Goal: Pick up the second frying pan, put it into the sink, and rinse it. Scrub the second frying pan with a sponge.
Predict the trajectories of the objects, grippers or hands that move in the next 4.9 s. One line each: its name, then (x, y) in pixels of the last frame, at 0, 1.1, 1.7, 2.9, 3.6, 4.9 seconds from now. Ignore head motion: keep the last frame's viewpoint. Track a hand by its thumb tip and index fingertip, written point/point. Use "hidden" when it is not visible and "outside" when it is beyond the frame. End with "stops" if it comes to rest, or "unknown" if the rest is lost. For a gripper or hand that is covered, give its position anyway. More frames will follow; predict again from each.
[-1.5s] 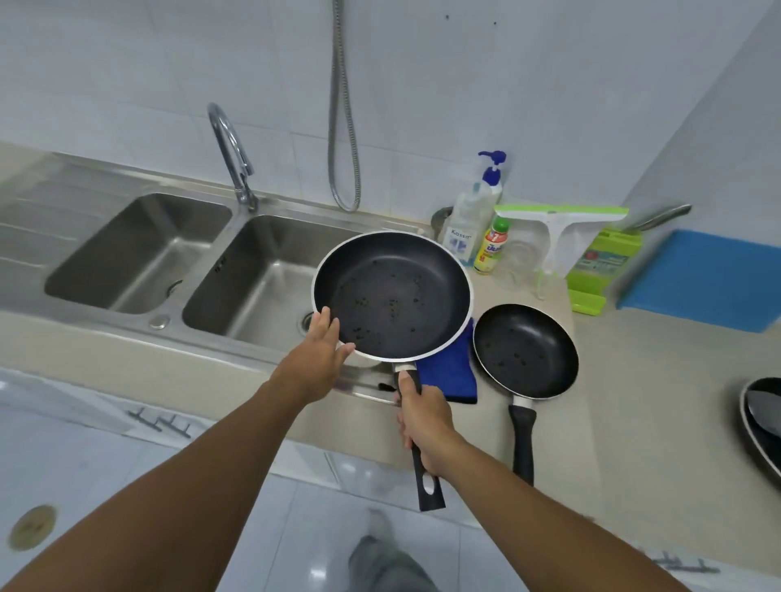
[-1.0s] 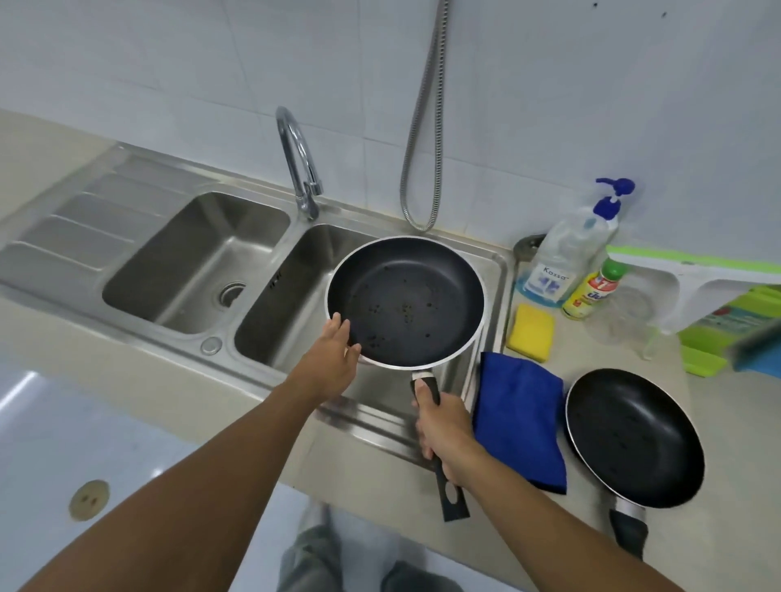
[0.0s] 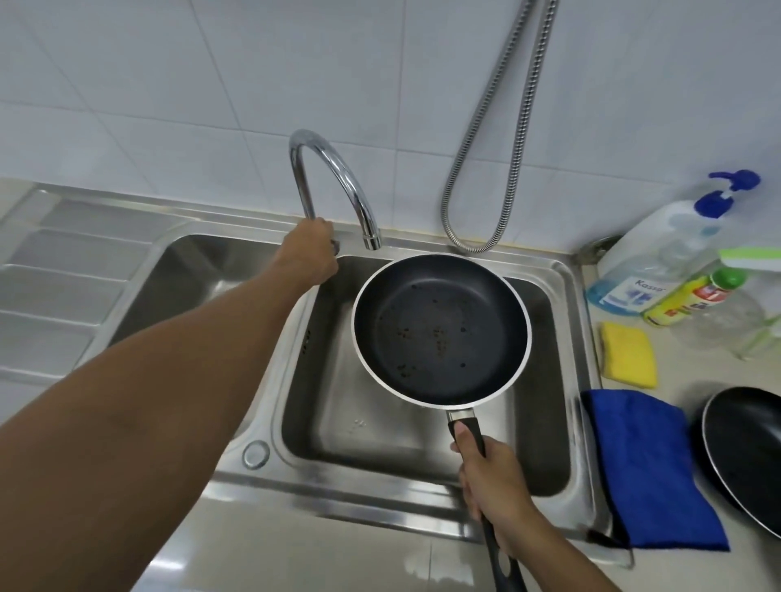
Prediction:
large black frying pan with white rim: (442, 331) (428, 324) (416, 341) (427, 325) (415, 321) (428, 326)
yellow sponge: (628, 354) (628, 354) (628, 354) (440, 240) (371, 232) (376, 312)
left hand: (328, 252)/(324, 237) (412, 400)/(418, 421) (433, 434)/(433, 442) (410, 408)/(403, 414) (397, 398)/(391, 401) (399, 405)/(396, 412)
right hand: (462, 425)/(456, 455) (436, 457)/(436, 461) (446, 577)/(429, 530) (452, 263)/(428, 234) (379, 235)/(338, 198) (376, 333)/(371, 308)

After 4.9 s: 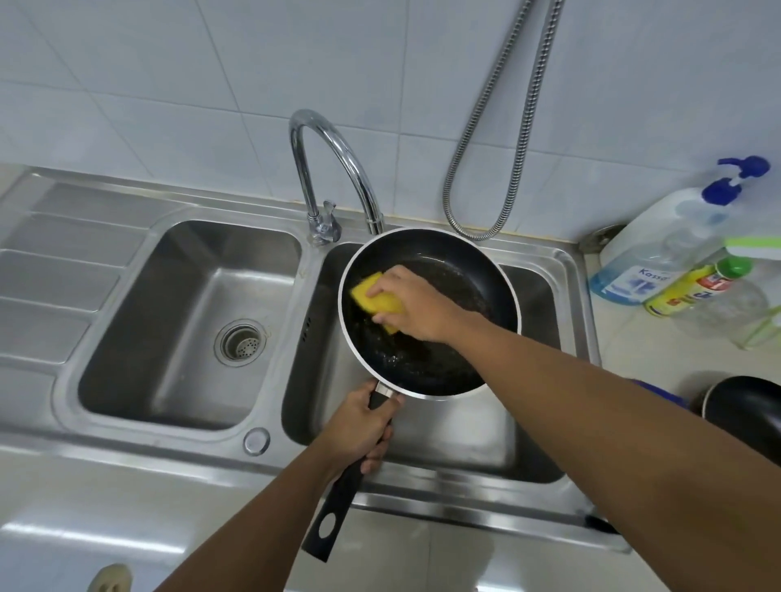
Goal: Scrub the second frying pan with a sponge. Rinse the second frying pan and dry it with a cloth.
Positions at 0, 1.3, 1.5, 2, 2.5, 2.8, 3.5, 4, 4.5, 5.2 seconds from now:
large black frying pan with white rim: (430, 314) (417, 297) (432, 307) (425, 308) (449, 318) (446, 325) (441, 325) (430, 325) (418, 319) (412, 312)
yellow sponge: (377, 300) (448, 311) (437, 261) (415, 358) (398, 280) (399, 317) (518, 291) (618, 321) hidden hidden
left hand: (400, 393)/(397, 399) (393, 378)/(390, 379) (402, 388)/(400, 383) (395, 388)/(391, 387) (406, 400)/(403, 396) (410, 408)/(407, 405) (416, 409)/(409, 413) (410, 408)/(405, 412) (391, 400)/(385, 407) (387, 386)/(382, 388)
right hand: (377, 321)/(372, 296) (454, 322)/(451, 322) (445, 282)/(440, 267) (427, 380)/(416, 365) (403, 302)/(402, 261) (395, 318)/(412, 312) (506, 293)/(513, 277) (604, 315)/(608, 312) (384, 226)/(357, 201) (347, 230)/(327, 222)

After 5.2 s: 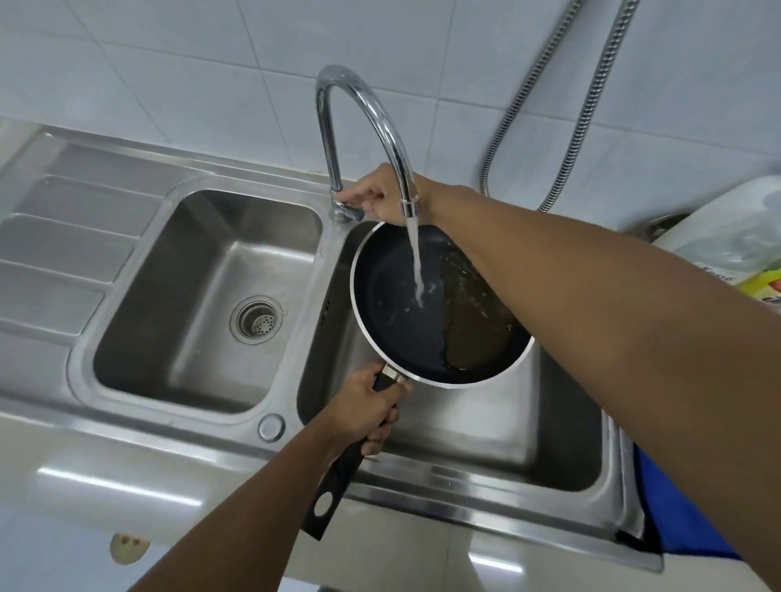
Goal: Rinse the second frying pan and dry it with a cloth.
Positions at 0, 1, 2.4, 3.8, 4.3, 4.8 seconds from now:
large black frying pan with white rim: (442, 303) (448, 275) (445, 283) (423, 282) (418, 297) (422, 295)
left hand: (410, 381)/(405, 382) (416, 364)/(411, 360) (408, 366)/(405, 364) (390, 368)/(390, 357) (388, 381)/(388, 372) (386, 380)/(385, 371)
right hand: (374, 209)/(353, 198) (430, 342)/(424, 299) (408, 328)/(401, 285) (443, 318)/(437, 289) (357, 212)/(325, 211) (471, 264)/(449, 234)

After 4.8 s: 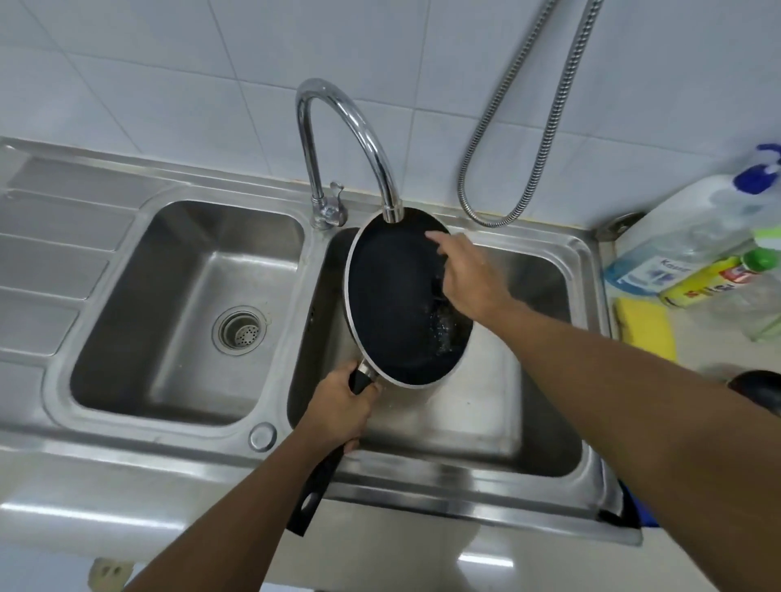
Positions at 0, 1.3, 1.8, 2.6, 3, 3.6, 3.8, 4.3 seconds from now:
large black frying pan with white rim: (409, 297) (544, 368) (585, 357) (590, 374) (582, 361) (554, 340) (583, 339) (579, 298)
blue cloth: (644, 513) (692, 489) (605, 456) (617, 326) (609, 310) (574, 411) (637, 344) (558, 360)
left hand: (377, 382)/(376, 373) (487, 458)/(482, 466) (513, 439)/(506, 452) (493, 441)/(491, 442) (485, 434)/(482, 434) (481, 420)/(479, 421) (495, 419)/(490, 412) (499, 396)/(494, 395)
right hand: (454, 265)/(432, 236) (608, 460)/(611, 426) (516, 401)/(503, 359) (555, 322)/(540, 277) (527, 301)/(559, 249) (544, 405)/(525, 378) (603, 343)/(593, 295) (508, 350)/(497, 296)

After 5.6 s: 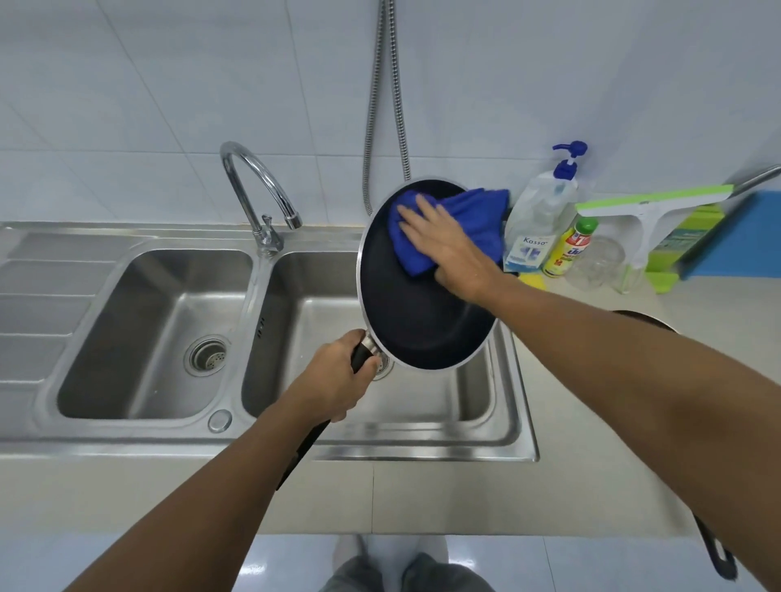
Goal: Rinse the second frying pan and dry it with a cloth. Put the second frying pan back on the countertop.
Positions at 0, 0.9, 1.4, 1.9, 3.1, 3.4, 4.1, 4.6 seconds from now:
large black frying pan with white rim: (431, 275) (435, 259) (394, 274) (431, 287) outside (763, 386) (722, 384) (706, 387)
blue cloth: (449, 227) (449, 370) (537, 376) (551, 373) stops
left hand: (374, 353)/(373, 352) (395, 337)/(397, 338) (406, 364)/(409, 377) (436, 393)/(431, 412) outside outside outside outside
right hand: (449, 254)/(405, 224) (435, 359)/(421, 341) (513, 362)/(531, 331) (545, 316)/(520, 322) outside outside outside outside

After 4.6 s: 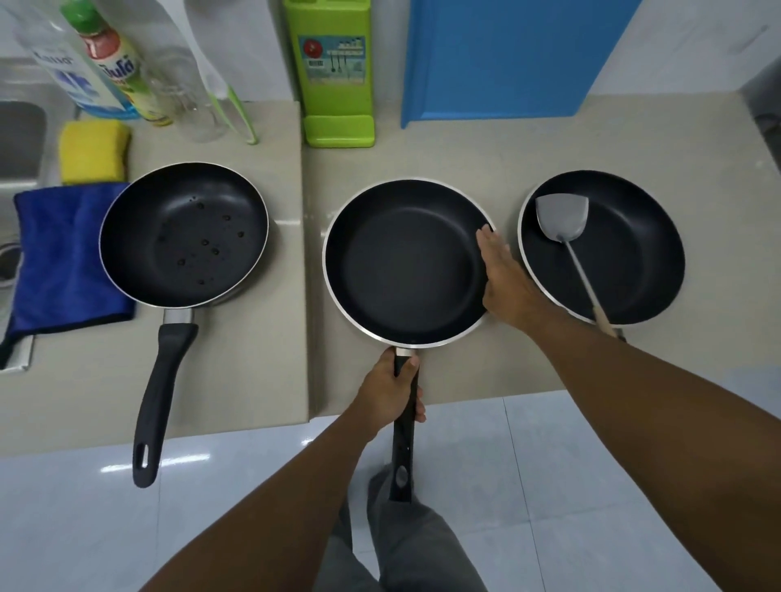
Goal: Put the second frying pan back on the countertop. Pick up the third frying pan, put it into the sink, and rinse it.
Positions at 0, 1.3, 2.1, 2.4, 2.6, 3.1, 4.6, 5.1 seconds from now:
large black frying pan with white rim: (409, 262) (464, 256) (464, 256) (464, 256) (464, 256) (464, 256) (464, 256) hidden
small black frying pan: (184, 234) (186, 237) outside outside outside outside outside outside
yellow sponge: (94, 151) (94, 151) (94, 151) (94, 151) (94, 151) (94, 151) (94, 151) outside
left hand: (414, 355)/(414, 363) (119, 291)/(106, 242) outside outside outside outside outside outside
right hand: (502, 286)/(485, 232) (159, 328)/(160, 337) outside outside outside outside outside outside

